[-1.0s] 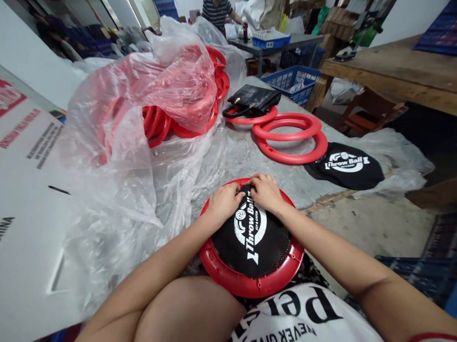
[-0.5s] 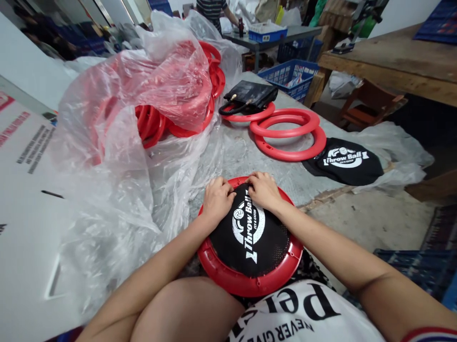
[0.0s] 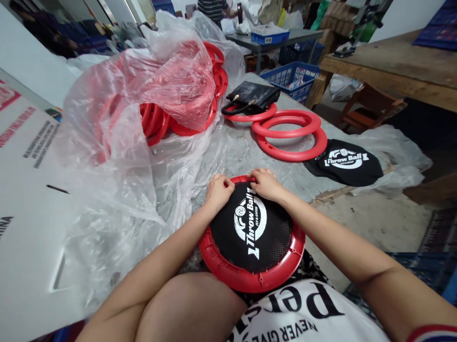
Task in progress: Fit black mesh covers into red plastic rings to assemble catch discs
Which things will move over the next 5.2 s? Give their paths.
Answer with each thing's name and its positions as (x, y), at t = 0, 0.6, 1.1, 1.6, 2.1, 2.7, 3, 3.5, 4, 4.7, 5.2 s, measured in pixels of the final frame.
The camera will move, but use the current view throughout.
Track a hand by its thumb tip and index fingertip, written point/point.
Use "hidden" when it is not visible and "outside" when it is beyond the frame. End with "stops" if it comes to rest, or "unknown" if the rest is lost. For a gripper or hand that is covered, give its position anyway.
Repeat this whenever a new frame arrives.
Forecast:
right hand: (252, 182)/(247, 177) (240, 182)/(240, 184) (241, 180)/(241, 184) (240, 179)/(240, 183) (241, 178)/(240, 182) (237, 182)/(229, 184) (237, 186)/(231, 187) (232, 185)/(232, 186) stops

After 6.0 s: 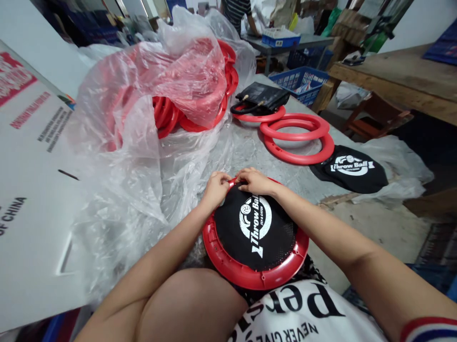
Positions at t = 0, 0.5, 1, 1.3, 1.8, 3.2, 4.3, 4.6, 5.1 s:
left hand: (225, 183)/(231, 180) (245, 192)/(244, 191) (244, 189)/(245, 189) (249, 187)/(247, 180) (245, 185)/(243, 185) (240, 181)/(242, 183) (239, 180)/(241, 183) (239, 180)/(241, 182) (245, 187)/(240, 190)
right hand: (239, 189)/(235, 184) (264, 189)/(260, 181) (261, 189)/(258, 182) (261, 189)/(257, 182) (260, 188)/(257, 182) (253, 179)/(252, 183) stops

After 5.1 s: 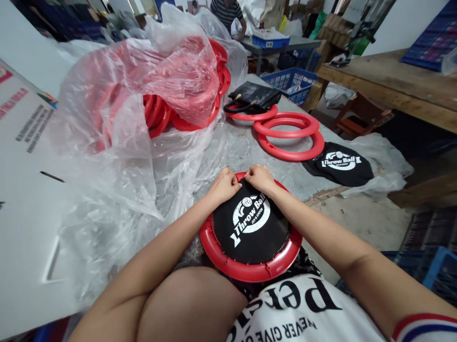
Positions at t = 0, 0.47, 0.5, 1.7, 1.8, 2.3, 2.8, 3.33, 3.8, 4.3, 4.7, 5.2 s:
red ring with black mesh cover: (251, 226) (251, 227) (250, 227) (250, 227) (250, 227) (250, 227) (250, 227) (252, 232) stops
left hand: (240, 185)/(235, 188) (232, 186)/(233, 188) (231, 186)/(233, 187) (231, 181)/(231, 183) (231, 181)/(230, 183) (231, 180)/(230, 182) (230, 179)/(231, 180) (227, 187)/(234, 184) (233, 187)/(235, 190) (230, 187)/(232, 189) (231, 188)/(234, 189) (236, 186)/(237, 189)
right hand: (248, 174)/(247, 178) (247, 174)/(247, 178) (247, 174)/(246, 178) (237, 178)/(238, 181) (237, 178)/(238, 182) (237, 177)/(238, 181) (238, 176)/(236, 178) (250, 180)/(247, 181) (240, 179)/(237, 180) (242, 185)/(239, 185) (241, 183)/(241, 184) (240, 182)/(241, 183)

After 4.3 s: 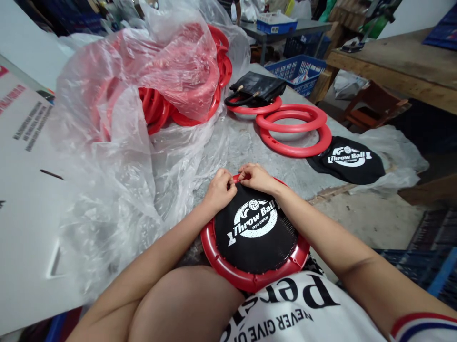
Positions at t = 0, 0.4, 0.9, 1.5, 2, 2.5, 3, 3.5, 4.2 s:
left hand: (231, 185)/(232, 187) (232, 185)/(234, 186) (237, 184)/(238, 186) (232, 181)/(234, 185) (231, 181)/(232, 184) (227, 179)/(236, 177) (241, 176)/(247, 178) (249, 176)/(248, 179) (243, 174)/(244, 177)
right hand: (243, 182)/(240, 182) (242, 180)/(242, 182) (241, 179)/(242, 181) (241, 177)/(242, 180) (241, 176)/(241, 179) (246, 181)/(243, 179) (259, 174)/(253, 173) (260, 172)/(255, 171) (253, 174)/(253, 178)

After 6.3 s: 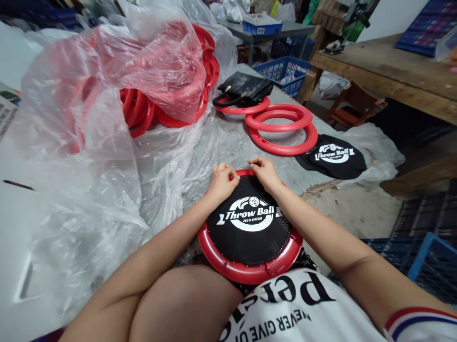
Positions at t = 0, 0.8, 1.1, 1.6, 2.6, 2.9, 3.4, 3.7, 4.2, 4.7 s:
left hand: (236, 176)/(236, 179) (227, 181)/(228, 184) (226, 180)/(227, 182) (224, 180)/(226, 182) (226, 178)/(227, 180) (222, 181)/(226, 182) (232, 190)/(233, 189) (236, 188)/(235, 184) (232, 179)/(233, 182) (230, 179)/(232, 182)
right hand: (251, 165)/(247, 163) (238, 176)/(233, 176) (238, 178)/(233, 179) (235, 179)/(236, 181) (236, 176)/(235, 178) (245, 180)/(243, 178) (252, 181)/(250, 177) (252, 181)/(250, 178) (252, 181)/(249, 179) (244, 174)/(242, 171)

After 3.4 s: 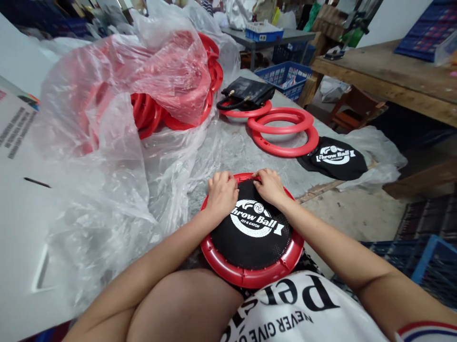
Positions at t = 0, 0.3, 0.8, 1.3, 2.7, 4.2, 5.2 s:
left hand: (236, 189)/(236, 188) (239, 188)/(238, 184) (235, 178)/(237, 182) (234, 179)/(235, 182) (230, 178)/(232, 181) (230, 189)/(230, 188) (227, 181)/(228, 183)
right hand: (255, 181)/(253, 177) (255, 180)/(253, 178) (255, 181)/(252, 179) (247, 174)/(245, 172) (244, 175)/(244, 179) (244, 177)/(241, 178) (239, 176)/(233, 177)

